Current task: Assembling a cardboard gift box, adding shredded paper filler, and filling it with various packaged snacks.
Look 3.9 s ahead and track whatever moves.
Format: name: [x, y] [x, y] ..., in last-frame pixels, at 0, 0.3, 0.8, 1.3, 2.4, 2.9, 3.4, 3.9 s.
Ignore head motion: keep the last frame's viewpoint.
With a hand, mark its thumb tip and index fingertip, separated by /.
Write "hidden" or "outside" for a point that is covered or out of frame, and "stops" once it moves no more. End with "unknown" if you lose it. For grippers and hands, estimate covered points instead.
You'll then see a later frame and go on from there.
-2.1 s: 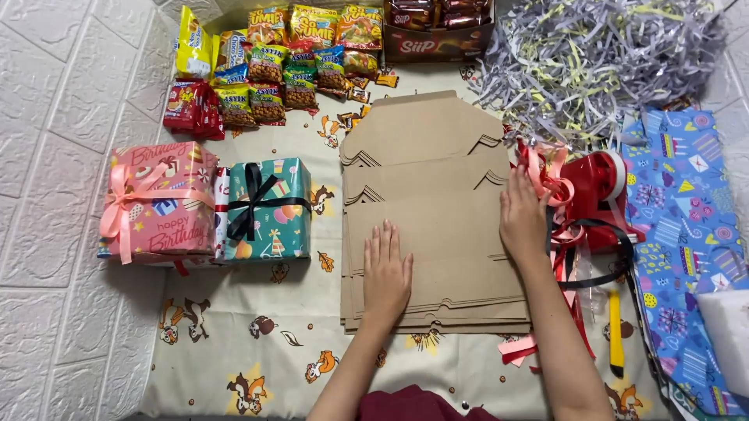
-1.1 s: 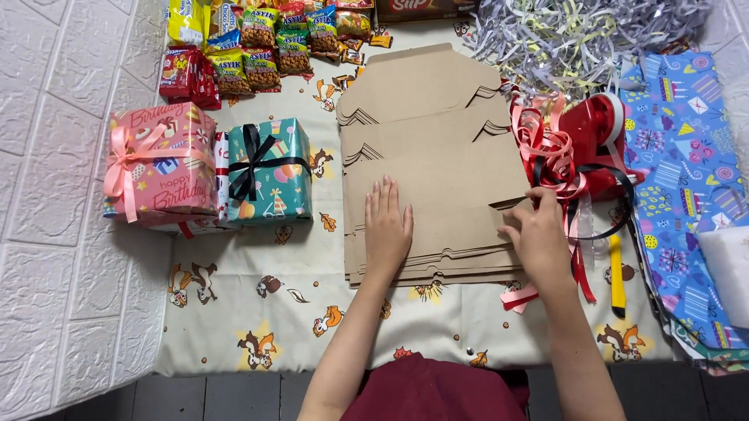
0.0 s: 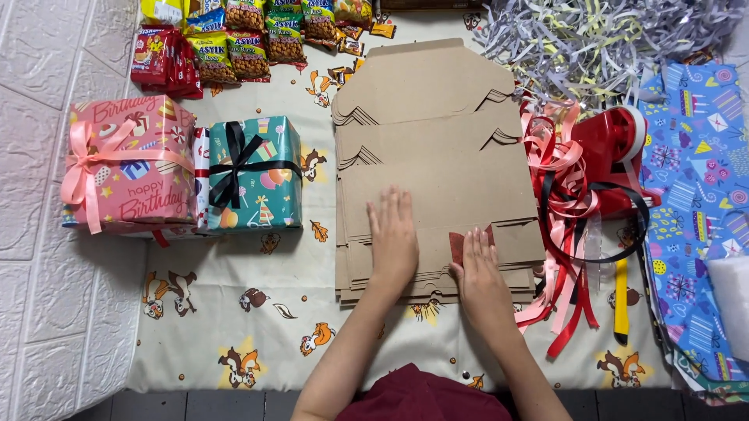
brown cardboard gift box with red outside: [431, 161] [426, 169] [423, 164] [423, 167] [425, 172] [423, 171] [416, 171] [414, 171]
left hand: [408, 227]/[406, 192] [480, 245]/[476, 210] [475, 246]/[472, 210] [478, 250]/[475, 212] [478, 251]/[474, 214] [471, 250]/[448, 199] [463, 251]/[465, 203] [476, 248]/[483, 217]
right hand: [448, 266]/[466, 232] [495, 235]/[493, 216] [492, 219]/[516, 188] [503, 209]/[511, 191] [500, 215]/[518, 195] [475, 213]/[476, 216] [460, 235]/[457, 210] [495, 153]/[511, 123]

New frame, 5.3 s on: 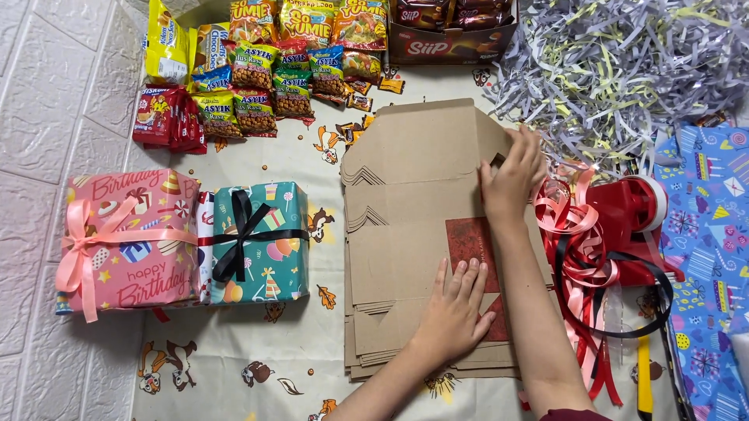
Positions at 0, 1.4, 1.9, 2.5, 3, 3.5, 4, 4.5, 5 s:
left hand: [494, 312]/[481, 265] [458, 285]/[456, 273] [355, 168]/[342, 148] [375, 174]/[360, 149] [430, 184]/[412, 149] [390, 166]/[384, 147] [358, 205]/[359, 186] [409, 193]/[391, 162] [400, 196]/[385, 180]
right hand: [483, 163]/[508, 132] [440, 208]/[455, 178] [444, 214]/[459, 186] [442, 214]/[457, 185] [440, 215]/[454, 186] [403, 187]/[401, 160] [402, 187]/[398, 158] [404, 197]/[402, 157] [397, 194]/[396, 166]

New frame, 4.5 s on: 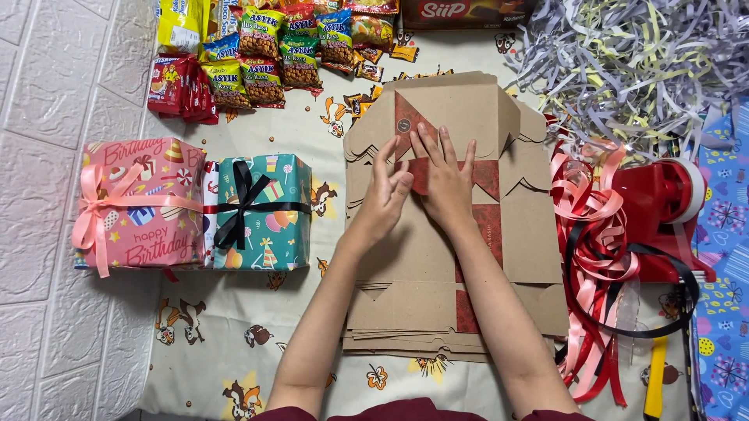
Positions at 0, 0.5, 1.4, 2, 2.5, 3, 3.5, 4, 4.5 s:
brown cardboard gift box with red outside: [431, 206] [431, 206] [435, 209] [439, 209] [447, 209] [444, 194] [445, 193] [442, 190] [443, 184]
left hand: [407, 170]/[395, 137] [403, 174]/[391, 157] [384, 257]/[360, 235] [366, 230]/[352, 211] [425, 262]/[420, 232] [374, 269]/[371, 244] [409, 282]/[387, 235] [443, 292]/[434, 250] [415, 144]/[402, 116]
right hand: [413, 175]/[411, 133] [404, 171]/[405, 142] [407, 173]/[407, 146] [407, 173]/[407, 148] [413, 178]/[412, 153] [396, 190]/[412, 131] [397, 188]/[412, 127] [397, 175]/[413, 128] [421, 147]/[418, 128]

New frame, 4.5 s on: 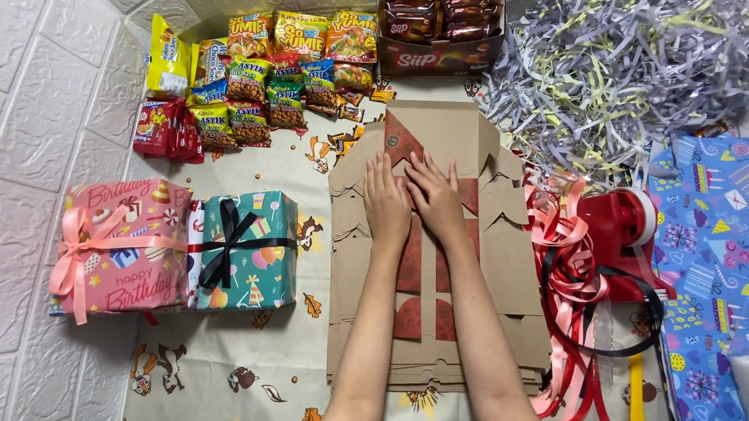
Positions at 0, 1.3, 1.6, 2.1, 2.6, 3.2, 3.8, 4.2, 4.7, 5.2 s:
brown cardboard gift box with red outside: [429, 220] [443, 219] [441, 218] [444, 230] [434, 241] [437, 247] [438, 250] [435, 257] [426, 259] [438, 225]
left hand: [401, 182]/[388, 156] [397, 198]/[378, 169] [403, 201]/[387, 180] [404, 190]/[387, 176] [402, 182]/[398, 162] [428, 192]/[409, 163] [432, 192]/[415, 165] [377, 195]/[370, 186] [358, 200]/[361, 184] [394, 212]/[381, 179]
right hand: [408, 185]/[404, 167] [509, 224]/[523, 153] [494, 226]/[510, 147] [515, 186]/[512, 192] [461, 172]/[474, 160] [434, 190]/[450, 160] [439, 241]/[451, 213] [480, 223]/[484, 200] [492, 204]/[489, 199] [476, 177]/[503, 158]

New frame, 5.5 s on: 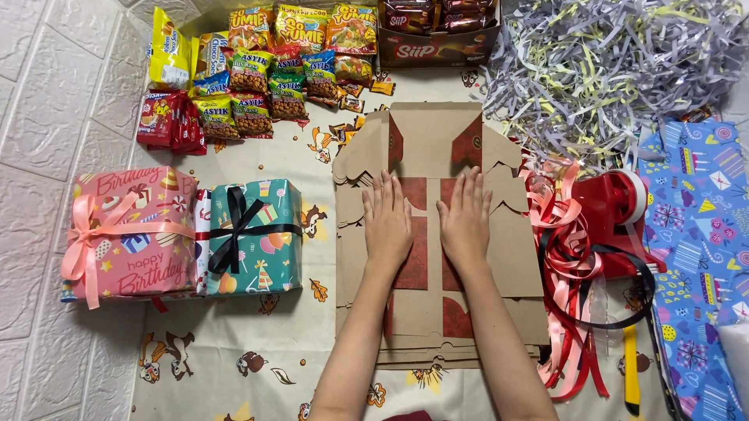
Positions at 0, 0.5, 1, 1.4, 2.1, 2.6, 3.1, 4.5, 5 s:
left hand: [408, 203]/[395, 177] [398, 196]/[388, 170] [395, 218]/[379, 194] [359, 247]/[359, 236] [398, 274]/[402, 262] [400, 270]/[394, 254] [387, 276]/[364, 221] [512, 246]/[503, 239] [514, 240]/[514, 241]
right hand: [437, 201]/[460, 175] [459, 250]/[450, 224] [379, 343]/[384, 297] [404, 329]/[402, 305] [407, 278]/[409, 279] [465, 262]/[465, 245] [490, 265]/[486, 242] [518, 285]/[522, 291] [494, 258]/[510, 239]

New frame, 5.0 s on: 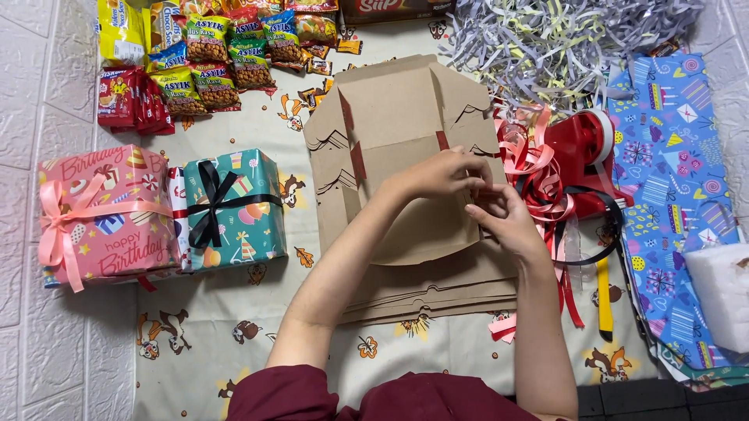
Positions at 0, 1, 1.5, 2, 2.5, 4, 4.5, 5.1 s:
brown cardboard gift box with red outside: [410, 171] [406, 175] [410, 180] [411, 180] [412, 179] [419, 180] [430, 201] [428, 207]
left hand: [482, 186]/[482, 188] [350, 231]/[343, 228] [359, 229]/[360, 227] [360, 227]/[362, 227] [360, 226]/[361, 228] [358, 224]/[363, 228] [357, 223]/[361, 230] [363, 233]/[357, 228]
right hand: [464, 207]/[480, 187] [370, 154]/[373, 152] [355, 196]/[362, 199] [367, 191]/[371, 199] [377, 181]/[379, 194] [375, 208]/[369, 210] [365, 201]/[371, 207] [375, 217]/[368, 226]

